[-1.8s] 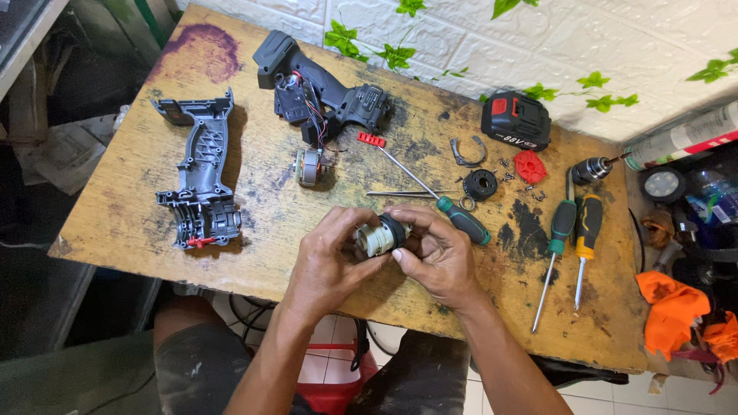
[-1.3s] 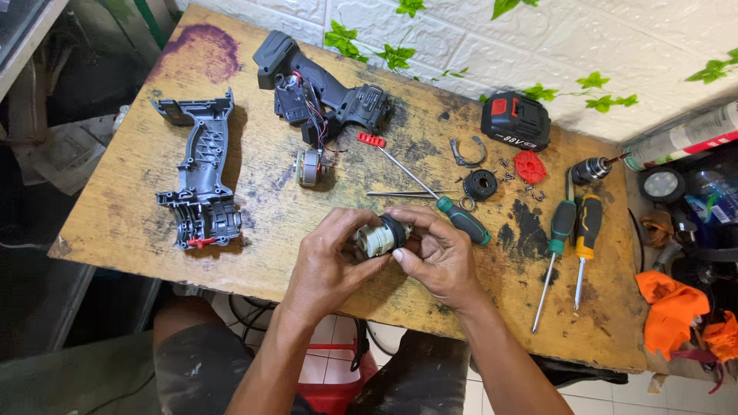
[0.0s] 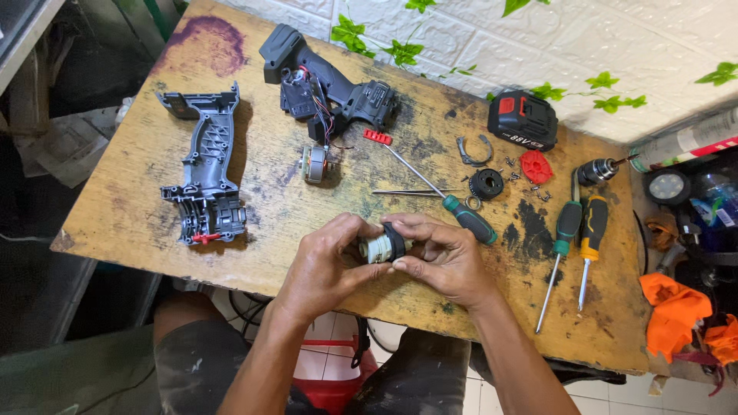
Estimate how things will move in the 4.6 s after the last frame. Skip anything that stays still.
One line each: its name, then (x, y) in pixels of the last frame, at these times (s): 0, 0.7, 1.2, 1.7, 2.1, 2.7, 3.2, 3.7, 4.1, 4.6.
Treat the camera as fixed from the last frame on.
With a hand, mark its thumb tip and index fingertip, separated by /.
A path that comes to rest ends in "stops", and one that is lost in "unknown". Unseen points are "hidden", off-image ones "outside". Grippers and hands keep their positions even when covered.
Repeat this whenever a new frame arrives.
white plastic gearbox housing: (379, 248) (384, 251) (387, 255) (385, 259) (387, 257) (386, 259) (388, 261) (388, 235) (390, 239) (382, 234)
black plastic collar ring: (394, 242) (400, 245) (404, 247) (403, 252) (405, 251) (403, 253) (404, 254) (405, 235) (393, 242) (379, 239)
metal drill spindle shaft: hidden hidden hidden hidden hidden hidden hidden (427, 237) (424, 243) (403, 237)
left hand: (389, 271)/(378, 237) (396, 277)/(378, 234) (401, 277)/(383, 235) (401, 282)/(385, 239) (403, 282)/(392, 239) (400, 280)/(387, 245) (403, 288)/(382, 253) (401, 249)/(388, 226) (392, 205)/(380, 225) (380, 198)/(389, 198)
right hand: (391, 262)/(393, 224) (400, 267)/(402, 226) (407, 271)/(409, 231) (402, 274)/(402, 233) (402, 276)/(402, 234) (400, 275)/(400, 233) (407, 278)/(411, 241) (393, 261)/(405, 225) (389, 264)/(410, 218) (375, 254)/(397, 212)

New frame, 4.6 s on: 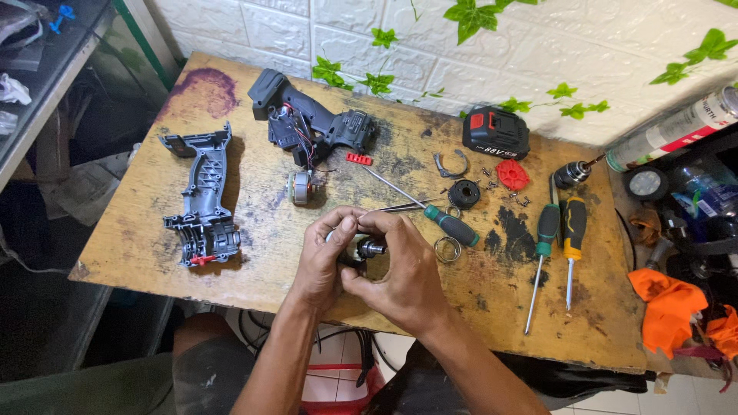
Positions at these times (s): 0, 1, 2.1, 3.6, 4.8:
white plastic gearbox housing: (355, 247) (342, 253) (334, 257) (324, 252) (327, 250)
black plastic collar ring: (353, 251) (334, 253) (325, 259) (321, 253) (326, 252)
metal drill spindle shaft: (375, 248) (360, 254) (348, 255) (335, 250) (339, 250)
left hand: (352, 214)/(364, 214) (338, 224)/(365, 211) (333, 225)/(345, 217) (326, 223)/(333, 228) (328, 222)/(330, 228)
right hand: (348, 264)/(362, 224) (328, 269)/(355, 234) (325, 281)/(340, 234) (337, 263)/(325, 246) (330, 266)/(332, 246)

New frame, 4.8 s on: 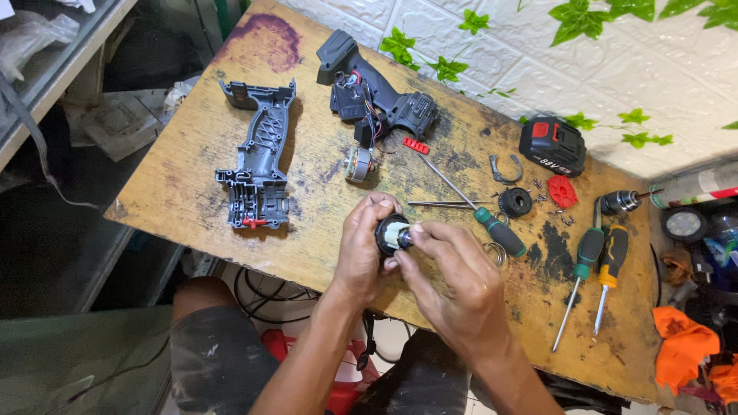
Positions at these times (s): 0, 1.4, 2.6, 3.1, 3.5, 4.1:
white plastic gearbox housing: (393, 235) (407, 243) (414, 250) (419, 250) (414, 248) (396, 229)
black plastic collar ring: (383, 235) (401, 245) (405, 251) (412, 251) (408, 250) (388, 230)
metal drill spindle shaft: (406, 237) (426, 250) (438, 259) (443, 260) (441, 258) (422, 229)
left hand: (391, 205)/(392, 211) (404, 212)/(407, 220) (409, 218)/(411, 228) (414, 221)/(414, 230) (412, 221)/(414, 229) (397, 202)/(400, 206)
right hand: (402, 253)/(411, 233) (411, 258)/(410, 233) (414, 265)/(422, 241) (422, 263)/(434, 240) (427, 268)/(430, 242) (405, 246)/(403, 214)

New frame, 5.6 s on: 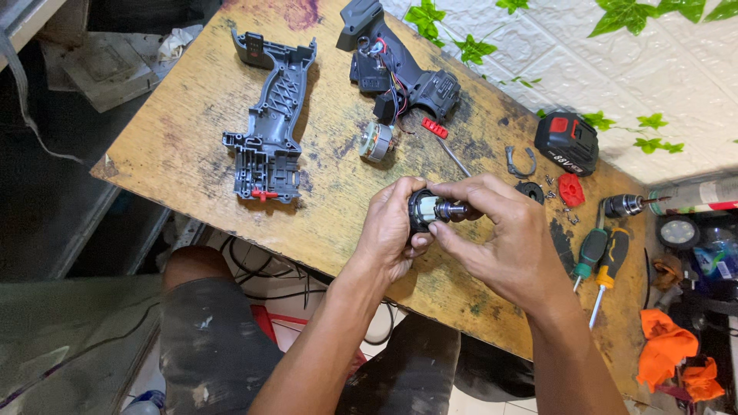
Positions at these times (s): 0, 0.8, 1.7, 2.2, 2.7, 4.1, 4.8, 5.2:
white plastic gearbox housing: (424, 210) (424, 211) (424, 212) (429, 210) (446, 209) (446, 200) (430, 190) (425, 188)
black plastic collar ring: (415, 211) (417, 212) (416, 213) (422, 212) (457, 214) (483, 212) (507, 215) (490, 216)
metal drill spindle shaft: (452, 211) (449, 214) (447, 215) (451, 212) (470, 217) (469, 217) (451, 200) (448, 195)
left hand: (422, 182)/(426, 190) (424, 183)/(422, 192) (423, 184)/(434, 194) (424, 182)/(435, 193) (443, 180)/(443, 194) (449, 169)/(437, 180) (419, 155)/(423, 160) (410, 157)/(424, 166)
right hand: (436, 224)/(431, 188) (433, 229)/(428, 199) (453, 225)/(451, 200) (460, 223)/(455, 205) (457, 231)/(460, 191) (446, 222)/(465, 189) (462, 218)/(492, 181) (485, 226)/(491, 199)

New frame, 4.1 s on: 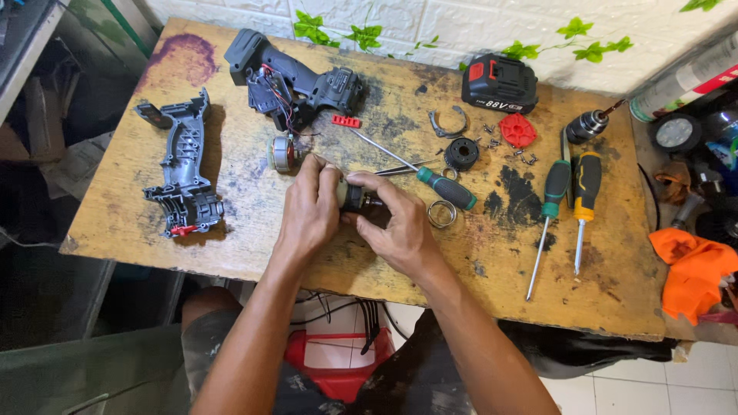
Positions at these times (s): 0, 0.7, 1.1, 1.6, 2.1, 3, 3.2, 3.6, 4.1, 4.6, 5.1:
white plastic gearbox housing: (343, 194) (327, 189) (317, 189) (309, 189) (292, 193) (300, 196) (297, 197) (291, 201) (290, 207) stops
black plastic collar ring: (354, 196) (367, 192) (358, 197) (326, 225) stops
metal drill spindle shaft: (372, 202) (352, 191) (342, 188) (336, 186) (321, 185) (322, 188) (323, 190) (310, 200) (310, 209) stops
left hand: (334, 165)/(339, 177) (299, 162)/(312, 164) (288, 166)/(310, 170) (282, 170)/(301, 173) (269, 173)/(285, 174) (288, 170)/(305, 175) (295, 171)/(310, 174) (301, 176)/(313, 178) stops
right hand: (348, 214)/(349, 179) (358, 206)/(368, 162) (393, 206)/(385, 179) (415, 191)/(395, 182) (362, 209)/(349, 206) (329, 192)/(328, 171) (324, 198)/(326, 172) (283, 217)/(288, 180) (278, 225)/(275, 187) (280, 231)/(283, 183) (286, 230)/(293, 189)

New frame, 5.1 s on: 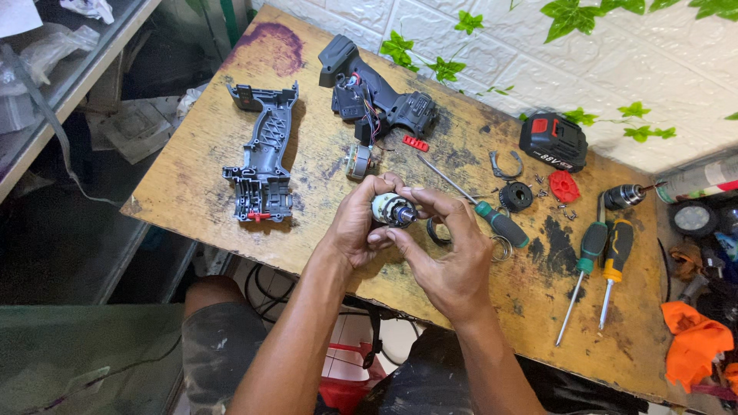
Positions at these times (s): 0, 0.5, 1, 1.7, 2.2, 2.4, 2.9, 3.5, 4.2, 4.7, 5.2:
white plastic gearbox housing: (386, 207) (387, 205) (393, 202) (403, 204) (405, 204) (406, 203) (406, 203) (404, 198) stops
metal drill spindle shaft: (404, 212) (405, 208) (420, 198) (437, 199) (439, 202) (440, 203) (439, 203) (471, 201) (462, 182) (442, 187) (464, 213)
left hand: (393, 182)/(401, 189) (394, 184)/(401, 187) (394, 176)/(408, 185) (399, 181)/(413, 185) (403, 177)/(417, 187) (404, 176)/(415, 187) (403, 175)/(416, 187) (401, 172)/(410, 186) stops
right hand: (391, 228)/(415, 192) (395, 227)/(419, 189) (425, 207)/(421, 184) (427, 221)/(430, 181) (425, 220)/(427, 179) (426, 220)/(427, 179) (423, 221)/(427, 180) (466, 202)/(472, 177) (475, 183)/(471, 172) (441, 192)/(438, 182) (458, 222)/(446, 206)

